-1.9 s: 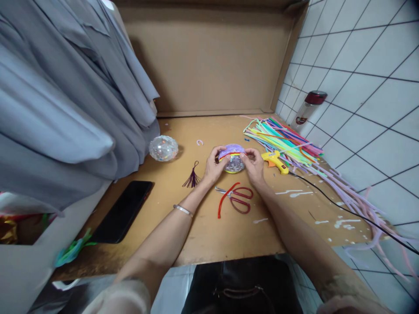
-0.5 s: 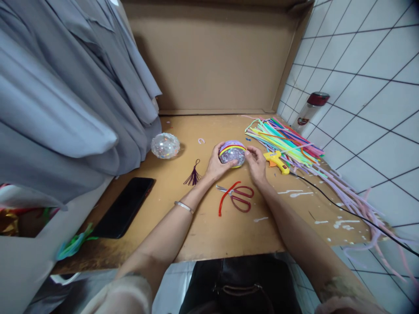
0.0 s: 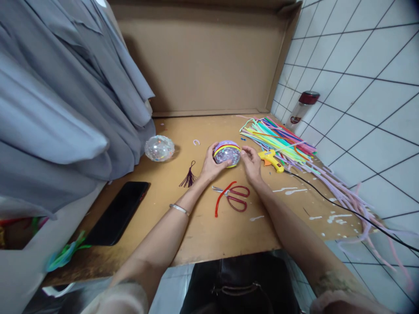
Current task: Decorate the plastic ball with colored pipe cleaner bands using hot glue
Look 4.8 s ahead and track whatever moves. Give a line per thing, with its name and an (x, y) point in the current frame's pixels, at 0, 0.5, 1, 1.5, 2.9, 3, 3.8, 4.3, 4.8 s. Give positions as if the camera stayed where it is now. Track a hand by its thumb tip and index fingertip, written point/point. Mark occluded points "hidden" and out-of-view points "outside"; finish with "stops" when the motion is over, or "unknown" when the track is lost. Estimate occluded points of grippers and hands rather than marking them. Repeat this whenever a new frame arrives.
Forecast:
left hand: (232, 162)/(218, 143) (232, 162)/(217, 143) (232, 162)/(216, 142) (226, 157)/(214, 142) (229, 159)/(217, 143) (230, 159)/(217, 143) (224, 153)/(215, 143) stops
right hand: (241, 150)/(242, 148) (240, 151)/(240, 149) (241, 151)/(241, 149) (243, 150)/(244, 148) (241, 151)/(237, 148) (241, 151)/(237, 149) (246, 151)/(242, 150) (246, 152)/(242, 157) (250, 153)/(246, 157)

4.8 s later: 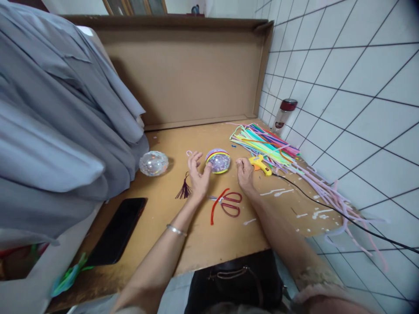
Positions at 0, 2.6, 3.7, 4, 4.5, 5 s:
short red pipe cleaner: (217, 201) (217, 201) (217, 201) (217, 201) (212, 199) (215, 155)
right hand: (239, 160)/(236, 164) (237, 162)/(234, 167) (232, 165)/(231, 164) (229, 171)/(227, 172) (223, 187)/(222, 192) (234, 158)/(231, 160)

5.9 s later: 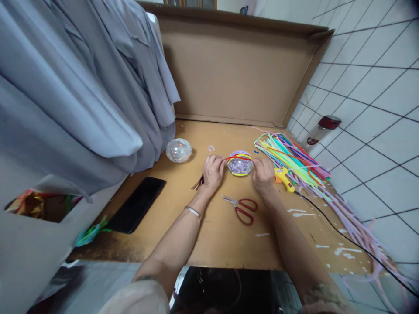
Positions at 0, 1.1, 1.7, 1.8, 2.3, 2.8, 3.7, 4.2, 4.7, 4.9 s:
right hand: (255, 163)/(249, 161) (257, 161)/(252, 162) (254, 162)/(249, 162) (254, 163)/(249, 162) (254, 163)/(251, 162) (253, 163)/(252, 163) (253, 166)/(251, 166) (254, 163)/(253, 168) stops

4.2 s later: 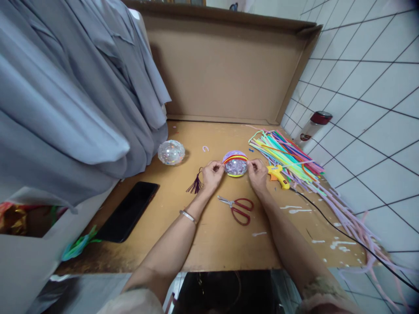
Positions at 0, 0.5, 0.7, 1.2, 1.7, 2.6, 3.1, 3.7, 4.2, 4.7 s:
short red pipe cleaner: (236, 158) (236, 157) (236, 156) (236, 157) (235, 158) (233, 158) (233, 160) (231, 161) (229, 163) (226, 164)
left hand: (223, 166)/(224, 168) (224, 164)/(224, 166) (224, 164)/(224, 166) (224, 165)/(223, 165) (226, 166)/(221, 165) (223, 160)/(221, 169) (226, 161)/(218, 170) (222, 162)/(220, 162) stops
right hand: (248, 162)/(248, 167) (249, 162)/(249, 167) (249, 161)/(249, 167) (249, 162)/(248, 167) (247, 161)/(249, 166) (244, 161)/(247, 167) (245, 162)/(245, 167) (241, 164)/(243, 169) (239, 165)/(240, 166) (236, 166)/(237, 168)

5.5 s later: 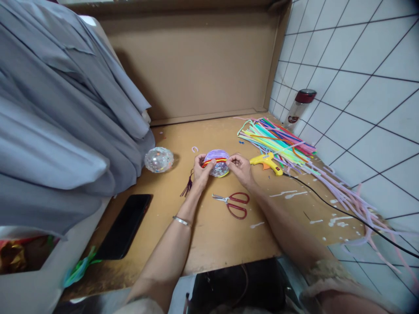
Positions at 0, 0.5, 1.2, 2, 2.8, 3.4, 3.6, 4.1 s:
plastic ball with purple and yellow bands: (217, 163) (218, 163) (219, 163) (220, 163) (219, 163) (225, 162) (226, 162) (230, 161)
short red pipe cleaner: (215, 160) (216, 161) (218, 161) (218, 161) (218, 161) (224, 160) (224, 159) (227, 156)
left hand: (215, 160)/(206, 157) (215, 160)/(207, 157) (218, 161)/(208, 158) (219, 161)/(208, 158) (225, 161)/(214, 155) (224, 160)/(213, 155) (221, 159)/(214, 157) (219, 159)/(217, 163)
right hand: (226, 161)/(228, 164) (227, 162)/(228, 164) (227, 161)/(231, 162) (235, 152)/(233, 154) (225, 146)/(220, 152) (233, 145)/(230, 149) (234, 145)/(231, 149) (238, 144)/(235, 148)

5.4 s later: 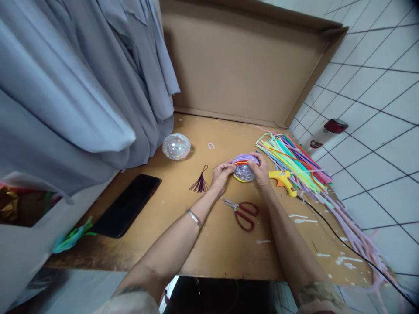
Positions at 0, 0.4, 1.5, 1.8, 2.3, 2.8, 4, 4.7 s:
short red pipe cleaner: (244, 162) (245, 162) (245, 162) (245, 163) (244, 163) (243, 161) (240, 160) (235, 158)
left hand: (238, 166)/(234, 168) (237, 167)/(232, 166) (233, 163)/(234, 161) (235, 168)/(233, 161) (235, 167)/(232, 161) (231, 165)/(226, 162) (229, 163)/(223, 164) (236, 166)/(224, 152)
right hand: (248, 160)/(249, 155) (244, 161)/(248, 156) (244, 161)/(248, 156) (243, 161)/(248, 156) (242, 161)/(246, 156) (256, 155)/(251, 159) (251, 158)/(252, 169) (251, 158)/(251, 168)

